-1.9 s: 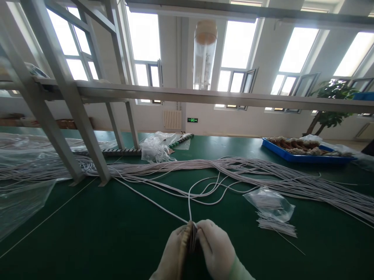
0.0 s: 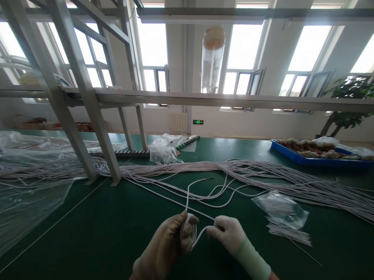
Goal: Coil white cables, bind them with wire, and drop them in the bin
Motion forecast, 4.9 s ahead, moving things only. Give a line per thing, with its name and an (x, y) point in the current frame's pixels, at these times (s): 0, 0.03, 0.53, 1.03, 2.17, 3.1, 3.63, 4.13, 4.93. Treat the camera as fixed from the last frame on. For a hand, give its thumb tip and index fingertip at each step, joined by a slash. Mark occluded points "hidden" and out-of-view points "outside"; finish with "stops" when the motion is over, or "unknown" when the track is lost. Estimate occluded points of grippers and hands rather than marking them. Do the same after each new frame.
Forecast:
white cable: (190, 233) (191, 234) (197, 226) (183, 228) (171, 213) (196, 230) (198, 246) (193, 229) (202, 246)
left hand: (186, 218)/(190, 217) (192, 224)/(192, 221) (197, 222)/(198, 221) (172, 205)/(176, 210) (164, 205)/(169, 196) (190, 226)/(190, 218) (197, 227)/(203, 237) (195, 232)/(193, 220) (208, 233)/(209, 238)
right hand: (206, 229)/(212, 235) (207, 227)/(214, 232) (202, 238)/(201, 250) (206, 227)/(207, 236) (195, 246)/(193, 261) (198, 244)/(198, 258) (214, 219)/(222, 226) (195, 251)/(193, 259) (211, 224)/(211, 232)

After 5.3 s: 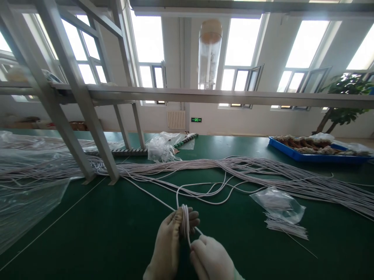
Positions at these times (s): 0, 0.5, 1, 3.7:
white cable: (186, 222) (197, 245) (198, 232) (190, 224)
left hand: (188, 221)/(187, 213) (198, 232)/(200, 233) (190, 222)/(191, 224) (186, 216)/(185, 213)
right hand: (191, 256)/(187, 259) (209, 219)/(214, 225) (197, 241)/(198, 245) (207, 223)/(200, 217)

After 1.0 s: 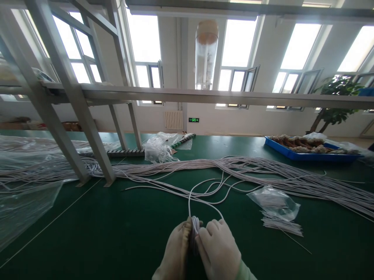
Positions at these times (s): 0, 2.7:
white cable: (195, 233) (188, 225)
left hand: (187, 223)/(189, 224) (184, 216)/(182, 214)
right hand: (194, 242)/(195, 245) (205, 223)/(198, 218)

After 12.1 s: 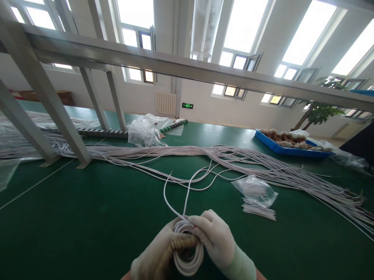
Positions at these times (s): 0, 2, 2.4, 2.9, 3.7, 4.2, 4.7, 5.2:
white cable: (188, 247) (183, 248) (184, 247) (181, 252) (171, 242) (174, 244) (171, 241) (170, 236)
thin white wire tie: hidden (196, 229) (197, 234) (198, 239) (192, 222) (191, 228) (190, 223) (184, 223)
left hand: (194, 243)/(195, 229) (194, 239)/(195, 234) (191, 239)/(193, 227) (191, 241)/(192, 234) (177, 217)/(185, 216) (188, 228)/(189, 221) (175, 224)/(181, 212) (176, 215)/(182, 212)
right hand: (196, 227)/(188, 223) (207, 230)/(193, 224) (204, 232)/(200, 236) (201, 241)/(205, 251) (201, 218)/(198, 219) (190, 227)/(195, 236) (196, 226)/(191, 224) (196, 217)/(193, 219)

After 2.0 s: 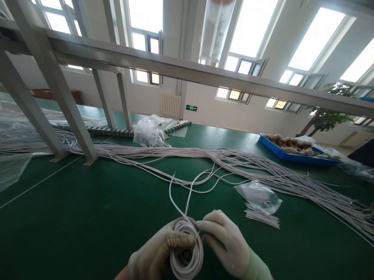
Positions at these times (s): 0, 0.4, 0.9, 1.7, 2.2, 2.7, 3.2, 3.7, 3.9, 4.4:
white cable: (187, 250) (187, 249) (185, 254) (175, 242) (177, 244) (175, 242) (174, 237) (175, 239) (177, 238) (174, 240)
thin white wire tie: (200, 232) (200, 237) (201, 242) (196, 224) (194, 230) (193, 225) (188, 224) (191, 224) (193, 226) (192, 223)
left hand: (198, 242)/(199, 236) (195, 242)/(197, 229) (196, 242)/(196, 236) (182, 218)/(189, 217) (193, 230)/(192, 223) (180, 224)/(184, 213) (181, 215)/(185, 213) (180, 217)/(183, 211) (190, 224)/(188, 218) (178, 216)/(186, 216)
right hand: (210, 234)/(197, 226) (207, 235)/(203, 239) (204, 245)/(207, 255) (204, 221)/(201, 222) (194, 229)/(198, 238) (199, 229)/(194, 226) (200, 220)/(196, 222) (193, 227)/(193, 232) (193, 227)/(194, 235) (195, 226)/(192, 226)

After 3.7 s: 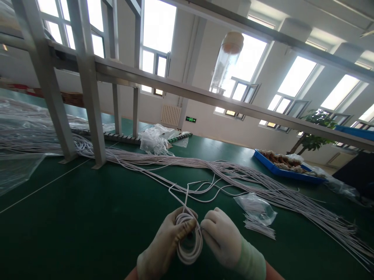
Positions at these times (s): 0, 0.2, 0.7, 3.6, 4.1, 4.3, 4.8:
white cable: (189, 238) (190, 238) (189, 238) (193, 229) (198, 233) (194, 237) (188, 231)
left hand: (195, 217)/(193, 215) (203, 224)/(197, 221) (194, 215)/(197, 218) (193, 226)/(192, 223) (187, 231)/(188, 215) (201, 233)/(196, 222) (191, 211)/(190, 213)
right hand: (201, 230)/(201, 235) (200, 231)/(203, 238) (203, 229)/(200, 230) (188, 243)/(189, 227) (201, 229)/(191, 229) (193, 235)/(187, 236) (193, 229)/(189, 218)

